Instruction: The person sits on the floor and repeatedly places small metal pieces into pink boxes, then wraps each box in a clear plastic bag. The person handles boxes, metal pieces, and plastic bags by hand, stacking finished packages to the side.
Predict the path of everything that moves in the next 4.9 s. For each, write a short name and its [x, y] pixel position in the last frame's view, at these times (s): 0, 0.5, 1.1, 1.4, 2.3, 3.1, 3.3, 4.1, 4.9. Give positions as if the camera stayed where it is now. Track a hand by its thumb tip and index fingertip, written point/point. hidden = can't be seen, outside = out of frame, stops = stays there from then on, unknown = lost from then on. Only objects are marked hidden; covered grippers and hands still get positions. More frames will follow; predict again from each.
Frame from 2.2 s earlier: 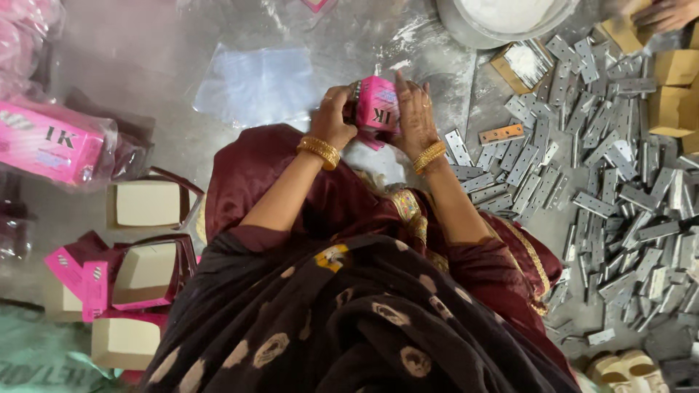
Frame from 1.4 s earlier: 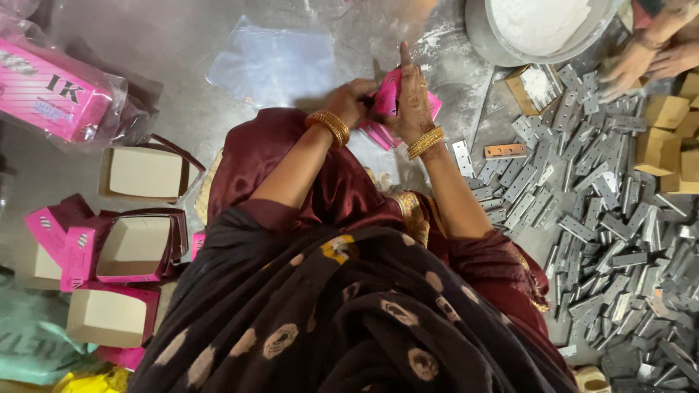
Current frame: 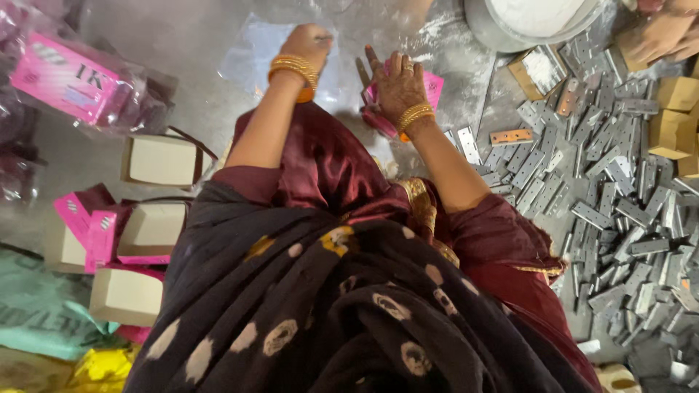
pink IK box: [413, 90] [408, 101] [456, 78] [462, 84] [430, 79] [430, 79] [430, 79] [430, 79] [396, 84]
clear plastic bag: [286, 57] [290, 63] [312, 52] [313, 60] [407, 22] [448, 95] [435, 115] [413, 139] [390, 91]
left hand: [328, 44]/[327, 45] [291, 48]/[287, 47] [294, 53]/[282, 24] [283, 49]/[272, 38] [377, 53]/[374, 50] [442, 94]/[420, 99] [442, 106]/[434, 105] [394, 86]/[399, 87] [388, 43]/[382, 47]
right hand: [364, 112]/[370, 50] [373, 117]/[372, 59] [393, 87]/[450, 53] [397, 95]/[453, 60] [425, 94]/[442, 71] [448, 122]/[467, 87] [439, 126]/[444, 111] [455, 118]/[448, 115] [421, 87]/[417, 94]

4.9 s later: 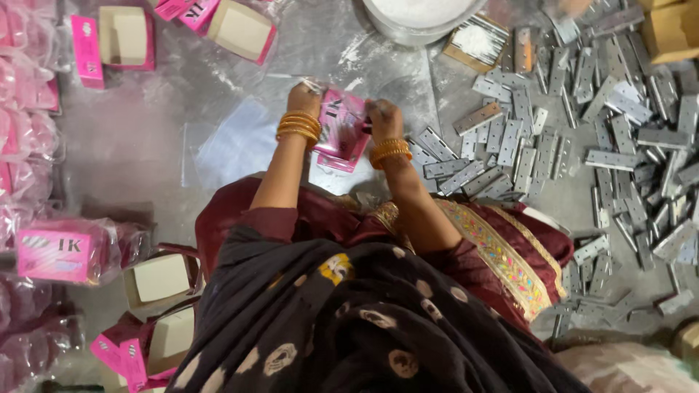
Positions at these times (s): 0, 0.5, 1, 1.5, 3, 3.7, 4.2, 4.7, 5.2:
pink IK box: [342, 116] [342, 115] [338, 113] [339, 119] [339, 128] [295, 106] [73, 148] [107, 151] [107, 151]
clear plastic bag: [343, 122] [337, 111] [336, 109] [337, 114] [338, 119] [293, 104] [74, 145] [115, 150] [115, 150]
cardboard tray of hinges: [476, 45] [476, 45] [476, 45] [476, 45] [476, 45] [476, 45] [457, 49] [414, 63] [313, 111]
left hand: [322, 85]/[320, 90] [309, 93]/[312, 95] [307, 90]/[312, 94] [308, 92]/[312, 95] [313, 148]/[315, 143] [318, 117]/[300, 98] [138, 136]/[113, 124] [221, 131]/[215, 126] [219, 116]/[213, 117]
right hand: [367, 107]/[367, 114] [379, 97]/[373, 102] [370, 102]/[365, 107] [375, 109]/[368, 106] [370, 143]/[370, 137] [420, 82]/[421, 68] [455, 83]/[493, 26] [417, 93]/[450, 59] [340, 130]/[367, 86]

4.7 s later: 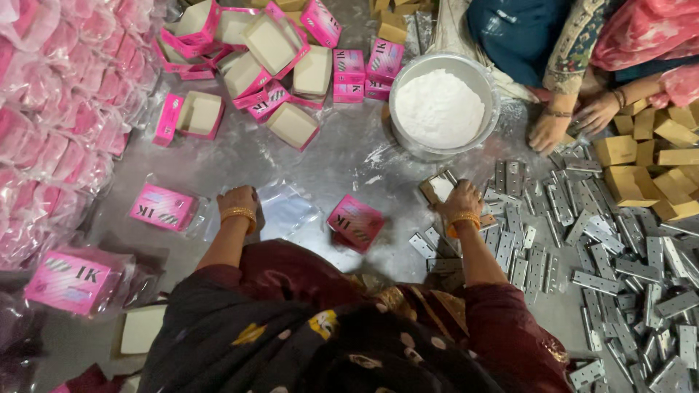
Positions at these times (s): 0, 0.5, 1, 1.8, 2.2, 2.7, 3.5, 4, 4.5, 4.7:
cardboard tray of hinges: [440, 188] [364, 209] [346, 205] [354, 210] [358, 213] [342, 219] hidden hidden hidden hidden
pink IK box lid: [293, 126] [293, 126] [293, 126] [371, 191] [399, 220] [367, 213] [354, 219] [355, 210] [356, 197] [360, 204]
clear plastic bag: [275, 205] [276, 200] [299, 219] [348, 258] hidden hidden [333, 227] [372, 200] [363, 209] [359, 215]
left hand: [256, 205]/[251, 200] [260, 193]/[254, 193] [288, 161]/[285, 150] [354, 202]/[360, 201] [346, 205]/[345, 193] [342, 215]/[354, 204] [327, 201]/[333, 197] [347, 194]/[343, 187] [346, 207]/[341, 206] [348, 203]/[343, 205]
right hand: [432, 208]/[462, 186] [363, 225]/[393, 195] [347, 226]/[377, 189] [369, 223]/[405, 180] [384, 235]/[424, 207] [347, 222]/[374, 177] [334, 215]/[343, 182] [376, 219]/[368, 212] [381, 196]/[384, 185] [372, 208]/[384, 197]

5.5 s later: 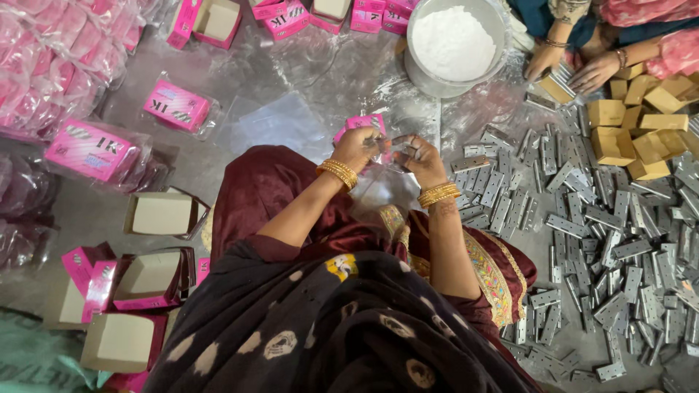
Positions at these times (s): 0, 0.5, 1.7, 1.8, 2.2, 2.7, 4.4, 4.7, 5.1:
pink IK box lid: [366, 131] [366, 131] [366, 131] [366, 131] [366, 131] [372, 148] [379, 133] [364, 145] [368, 136]
clear plastic bag: [386, 183] [386, 185] [370, 172] [369, 152] [382, 167] [369, 156] [380, 128] [368, 145] [374, 132]
cardboard tray of hinges: [558, 84] [558, 84] [558, 84] [558, 84] [558, 84] [558, 84] [558, 84] [558, 84] [423, 133]
left hand: [391, 141]/[379, 148] [360, 153]/[362, 152] [336, 134]/[340, 135] [334, 131]/[337, 132] [346, 137]/[349, 142] [349, 115]/[353, 116] [344, 146]/[345, 142] [350, 142]/[353, 139] [382, 133]/[384, 117]
right hand: [397, 155]/[397, 145] [413, 155]/[404, 156] [402, 134]/[394, 133] [409, 135]/[398, 129] [404, 133]/[398, 127] [393, 131]/[389, 132] [390, 160]/[394, 155] [406, 149]/[406, 139] [405, 139]/[402, 136]

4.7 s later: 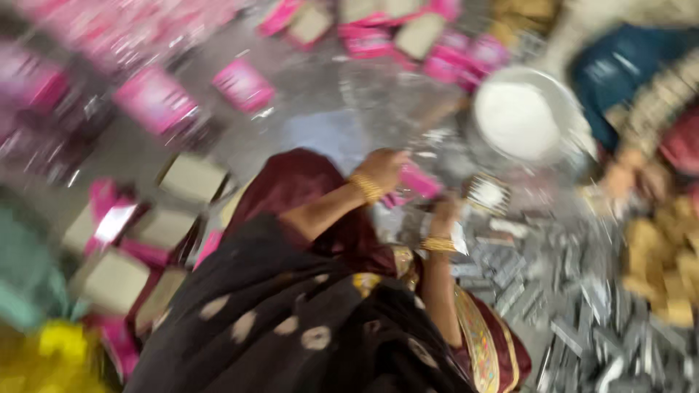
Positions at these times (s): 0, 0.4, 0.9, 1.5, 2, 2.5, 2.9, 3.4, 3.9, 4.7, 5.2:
pink IK box lid: [417, 180] [420, 173] [262, 90] [253, 79] stops
clear plastic bag: [417, 180] [421, 172] [266, 91] [253, 86] stops
cardboard tray of hinges: [486, 194] [472, 186] [447, 198] [464, 209] [462, 198] [416, 170] [417, 175] [420, 177] [422, 178] [409, 175] hidden
pink IK box lid: [310, 24] [310, 24] hidden hidden hidden hidden [319, 24] [480, 160] [451, 182] [439, 169] [438, 153]
left hand: [398, 171]/[401, 169] [429, 173]/[436, 159] [275, 101]/[269, 89] [326, 148]/[329, 125] [309, 125]/[308, 111] [312, 117]/[309, 101] [324, 64]/[318, 45] [435, 187]/[432, 177] [393, 175]/[426, 152] [409, 149]/[400, 139] [407, 142]/[400, 152]
right hand: [443, 195]/[447, 186] [449, 186]/[447, 183] [480, 242]/[476, 239] [433, 220]/[485, 207] [448, 202]/[491, 195] [387, 185]/[441, 157] [391, 181]/[443, 155] [461, 195]/[487, 177] [425, 212]/[468, 176] [417, 190]/[441, 165] [385, 166]/[408, 138]

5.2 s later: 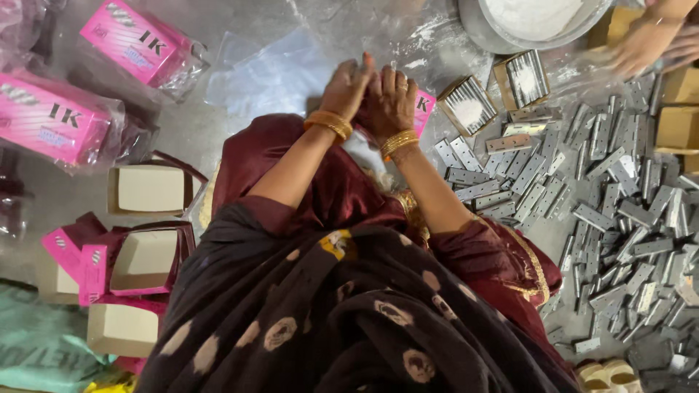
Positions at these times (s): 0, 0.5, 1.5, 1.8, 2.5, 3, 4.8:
pink IK box lid: [406, 107] [434, 126] [434, 126] [434, 126] hidden hidden hidden
cardboard tray of hinges: [467, 106] [491, 115] [413, 90] [423, 99] [393, 90] hidden hidden
pink IK box lid: hidden outside [405, 53] [478, 108] [420, 84] [426, 94] [404, 106]
cardboard tray of hinges: [522, 80] [522, 80] [522, 80] [522, 80] [522, 80] [522, 80] [479, 111]
left hand: [373, 66]/[368, 77] outside [391, 90]/[390, 80] [434, 112]/[430, 90] [382, 62]/[388, 59] [386, 40]/[373, 37] outside
right hand: [355, 102]/[373, 59] [425, 100]/[453, 54] [388, 112]/[441, 53] [451, 130]/[509, 89] [386, 94]/[460, 27] [383, 91]/[410, 37] [446, 115]/[503, 94]

